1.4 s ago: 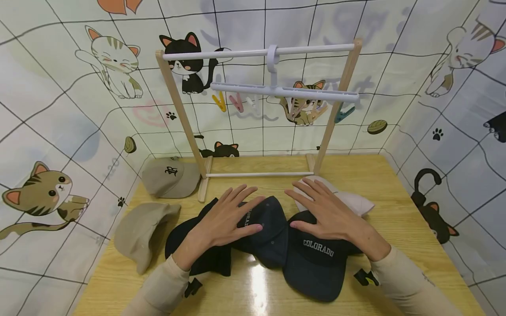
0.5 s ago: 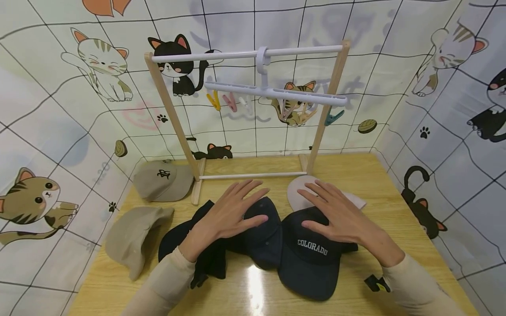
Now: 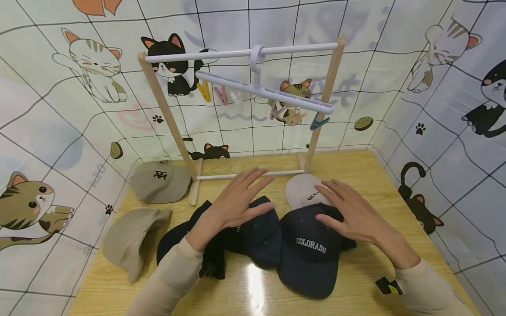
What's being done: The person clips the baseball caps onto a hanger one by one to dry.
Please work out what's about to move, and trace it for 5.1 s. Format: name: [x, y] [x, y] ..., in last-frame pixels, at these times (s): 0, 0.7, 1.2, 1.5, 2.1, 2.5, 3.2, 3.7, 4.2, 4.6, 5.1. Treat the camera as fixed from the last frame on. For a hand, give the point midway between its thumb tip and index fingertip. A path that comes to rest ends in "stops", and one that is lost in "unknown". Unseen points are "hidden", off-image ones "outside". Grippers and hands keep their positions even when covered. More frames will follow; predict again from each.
white baseball cap: [310, 194] [310, 194] [310, 194] [310, 194] [321, 194] [321, 194] [321, 195] [330, 194] [339, 188] [339, 184] [329, 182]
left hand: [276, 191] [284, 175] [289, 164] [292, 157] [307, 142] [318, 132] [327, 115] [331, 104] [335, 109] [332, 110] [324, 112]
right hand: [320, 202] [351, 199] [362, 203] [363, 206] [352, 209] [349, 210] [348, 204] [357, 187] [361, 165] [363, 152] [345, 151]

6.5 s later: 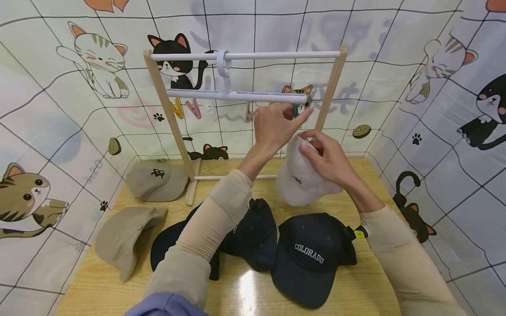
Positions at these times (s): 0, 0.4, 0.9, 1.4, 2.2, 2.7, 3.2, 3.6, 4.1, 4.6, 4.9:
right hand: [302, 143] [302, 142] [306, 138] [308, 137] [307, 135] [307, 133] [308, 132] stops

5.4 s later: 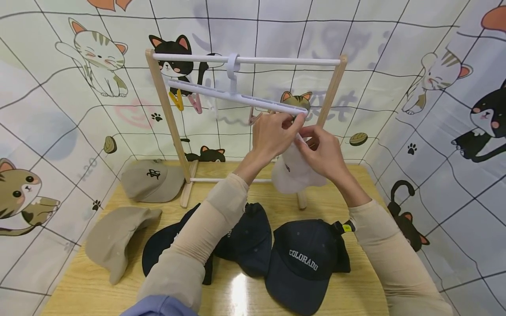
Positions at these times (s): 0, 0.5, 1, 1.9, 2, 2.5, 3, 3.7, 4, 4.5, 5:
white baseball cap: [295, 170] [288, 174] [285, 174] [285, 176] stops
left hand: [299, 124] [300, 124] [297, 128] [290, 136] [288, 138] [284, 147] [288, 168] [320, 216] [323, 217] [322, 221] [321, 221]
right hand: [301, 136] [297, 141] [294, 145] [296, 154] [298, 155] [306, 162] [311, 166] [319, 166] [319, 165] [314, 159] [298, 149]

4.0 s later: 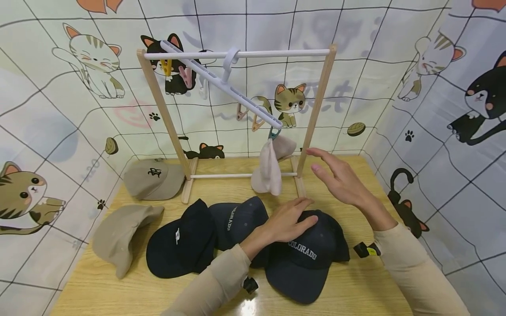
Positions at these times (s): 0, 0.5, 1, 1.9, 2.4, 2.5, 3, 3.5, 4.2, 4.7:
navy Colorado baseball cap: [304, 255] [304, 255] [302, 256] [301, 261] [301, 260] [302, 260] [305, 248] [304, 247] [292, 242] [262, 225]
left hand: [319, 209] [319, 213] [317, 213] [317, 226] [315, 230] [315, 231] [312, 233] [308, 229] [288, 221] [257, 201]
right hand: [313, 157] [306, 151] [290, 141] [275, 137] [273, 135] [272, 135] [271, 133] [270, 131] [263, 126] [265, 121]

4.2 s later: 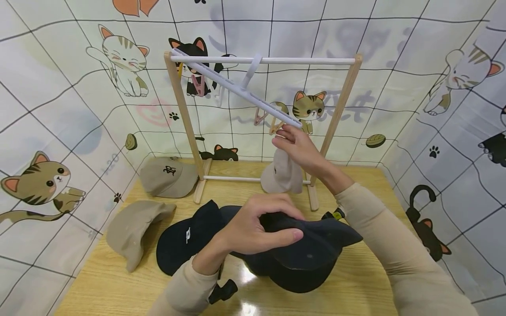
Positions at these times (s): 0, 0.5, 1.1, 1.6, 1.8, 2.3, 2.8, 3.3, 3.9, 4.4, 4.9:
navy Colorado baseball cap: [307, 252] [277, 232] [250, 210] [246, 207] [246, 208] [247, 210] [247, 212] [246, 213] [246, 211] [249, 208] [253, 204]
white hanger with colored clips: [241, 92] [243, 93] [244, 92] [243, 92] [243, 92] [244, 91] [246, 91] [247, 90] [252, 92] [257, 97] [258, 96]
left hand: [304, 230] [275, 208] [245, 182] [239, 179] [238, 179] [239, 181] [241, 184] [239, 185] [240, 183] [245, 181] [250, 176]
right hand: [281, 131] [283, 126] [283, 123] [281, 122] [281, 121] [284, 118] [284, 115] [284, 114] [291, 115] stops

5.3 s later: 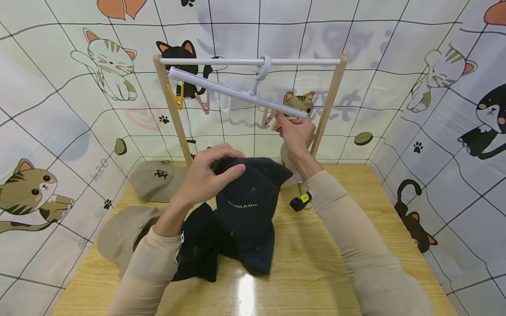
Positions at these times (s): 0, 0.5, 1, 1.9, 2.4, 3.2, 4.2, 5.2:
navy Colorado baseball cap: [248, 195] [252, 176] [255, 173] [265, 170] [270, 170] [276, 173] [282, 175] [280, 175]
left hand: [247, 165] [251, 150] [251, 144] [261, 141] [267, 142] [274, 145] [277, 146] [275, 140]

